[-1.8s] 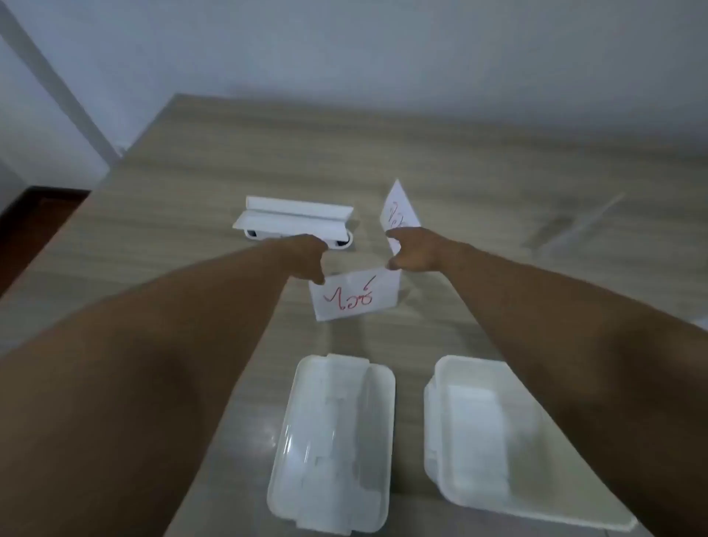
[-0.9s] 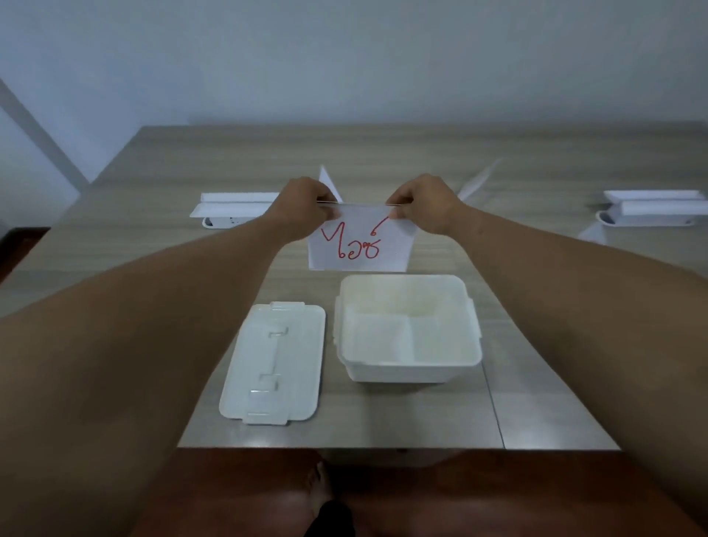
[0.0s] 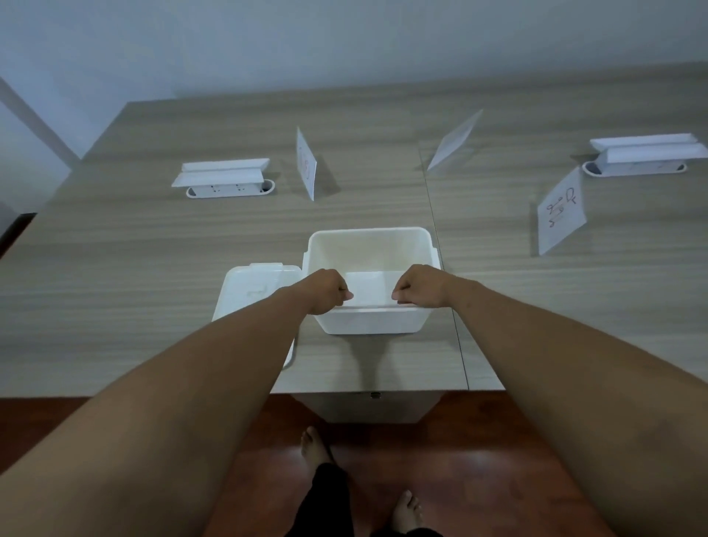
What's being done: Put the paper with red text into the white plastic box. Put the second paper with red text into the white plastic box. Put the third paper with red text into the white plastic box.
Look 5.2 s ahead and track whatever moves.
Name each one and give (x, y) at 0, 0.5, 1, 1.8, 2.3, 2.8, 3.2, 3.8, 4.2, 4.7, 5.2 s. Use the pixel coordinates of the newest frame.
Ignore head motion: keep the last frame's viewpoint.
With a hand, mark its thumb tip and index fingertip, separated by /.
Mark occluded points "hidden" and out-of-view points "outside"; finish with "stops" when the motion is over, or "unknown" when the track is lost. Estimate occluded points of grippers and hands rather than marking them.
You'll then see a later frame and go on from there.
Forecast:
white paper with red text: (306, 164) (306, 164) (305, 161) (347, 170) (376, 278) (369, 308) stops
white paper with red text: (561, 210) (561, 210) (561, 210) (561, 210) (561, 210) (561, 210) (561, 210) (556, 211) (551, 195) (445, 176) (361, 263)
left hand: (349, 294)/(340, 305) (289, 179)/(279, 196) (275, 169)/(274, 167) (309, 137)/(306, 129) (335, 254)/(338, 252) (331, 294)/(334, 301) (385, 217)/(393, 223) (520, 182)/(515, 181) (535, 173)/(526, 158) (439, 140)/(439, 131) (333, 242)/(334, 245)
right hand: (400, 296)/(399, 303) (356, 185)/(352, 183) (307, 157)/(316, 160) (385, 145)/(377, 145) (419, 250)/(413, 245) (408, 291)/(403, 299) (488, 224)/(480, 227) (577, 209)/(589, 211) (587, 193)/(576, 193) (481, 163)/(474, 159) (384, 237)/(382, 235)

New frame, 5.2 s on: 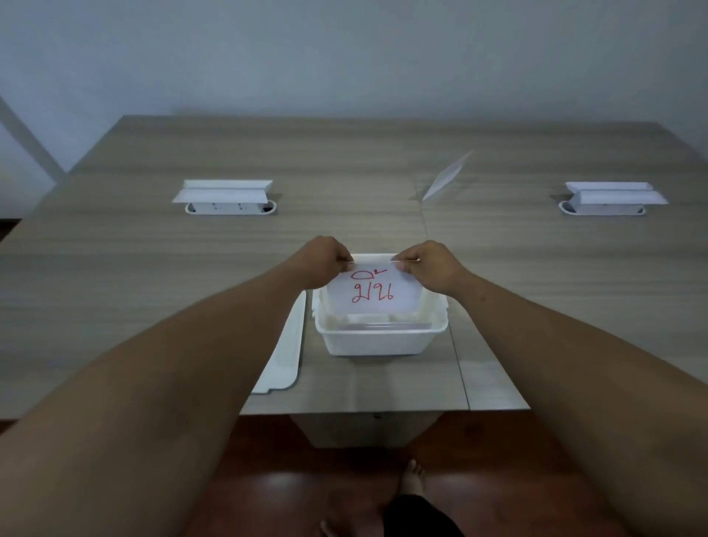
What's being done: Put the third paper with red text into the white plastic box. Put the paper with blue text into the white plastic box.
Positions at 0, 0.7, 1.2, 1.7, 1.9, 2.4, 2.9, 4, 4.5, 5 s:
white paper with red text: (373, 287) (382, 324) (382, 324) (382, 324) (382, 324) (382, 324) (382, 324) (382, 324) hidden hidden
white paper with blue text: (447, 176) (447, 176) (447, 176) (455, 172) (463, 173) (476, 167) (451, 163) (395, 279) (379, 318) (373, 322)
left hand: (350, 265)/(350, 268) (373, 265)/(363, 277) (443, 172)/(431, 178) (442, 176)/(441, 180) (446, 164)/(447, 172) (452, 174)/(461, 169) (425, 154)/(418, 170) (371, 253)/(373, 246) (345, 312)/(352, 312) (267, 267)/(266, 283)
right hand: (399, 264)/(395, 261) (435, 269)/(431, 272) (510, 186)/(505, 193) (507, 190)/(505, 190) (503, 175)/(496, 181) (505, 168)/(503, 160) (497, 146)/(485, 146) (428, 257)/(422, 259) (408, 308)/(401, 312) (353, 267)/(349, 275)

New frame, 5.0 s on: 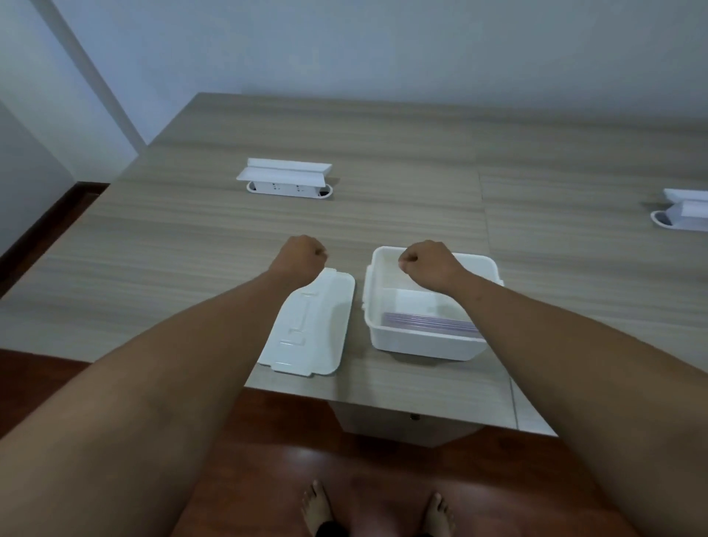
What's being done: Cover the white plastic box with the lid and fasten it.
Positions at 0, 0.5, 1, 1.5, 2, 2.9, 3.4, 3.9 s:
white plastic lid: (309, 322) (292, 316) (282, 297) (315, 195) (412, 137) (436, 284) (434, 292) (432, 293)
left hand: (321, 253)/(318, 268) (252, 305)/(253, 313) (238, 303)/(245, 308) (246, 220)/(271, 192) (371, 154)/(362, 161) (380, 270)/(366, 283) (378, 279)/(364, 289) (379, 287)/(373, 294)
right hand: (408, 262)/(403, 270) (331, 306)/(330, 306) (327, 311)/(323, 311) (363, 211)/(361, 202) (491, 163)/(478, 181) (505, 291)/(499, 291) (497, 293)/(494, 295) (492, 294)/(492, 302)

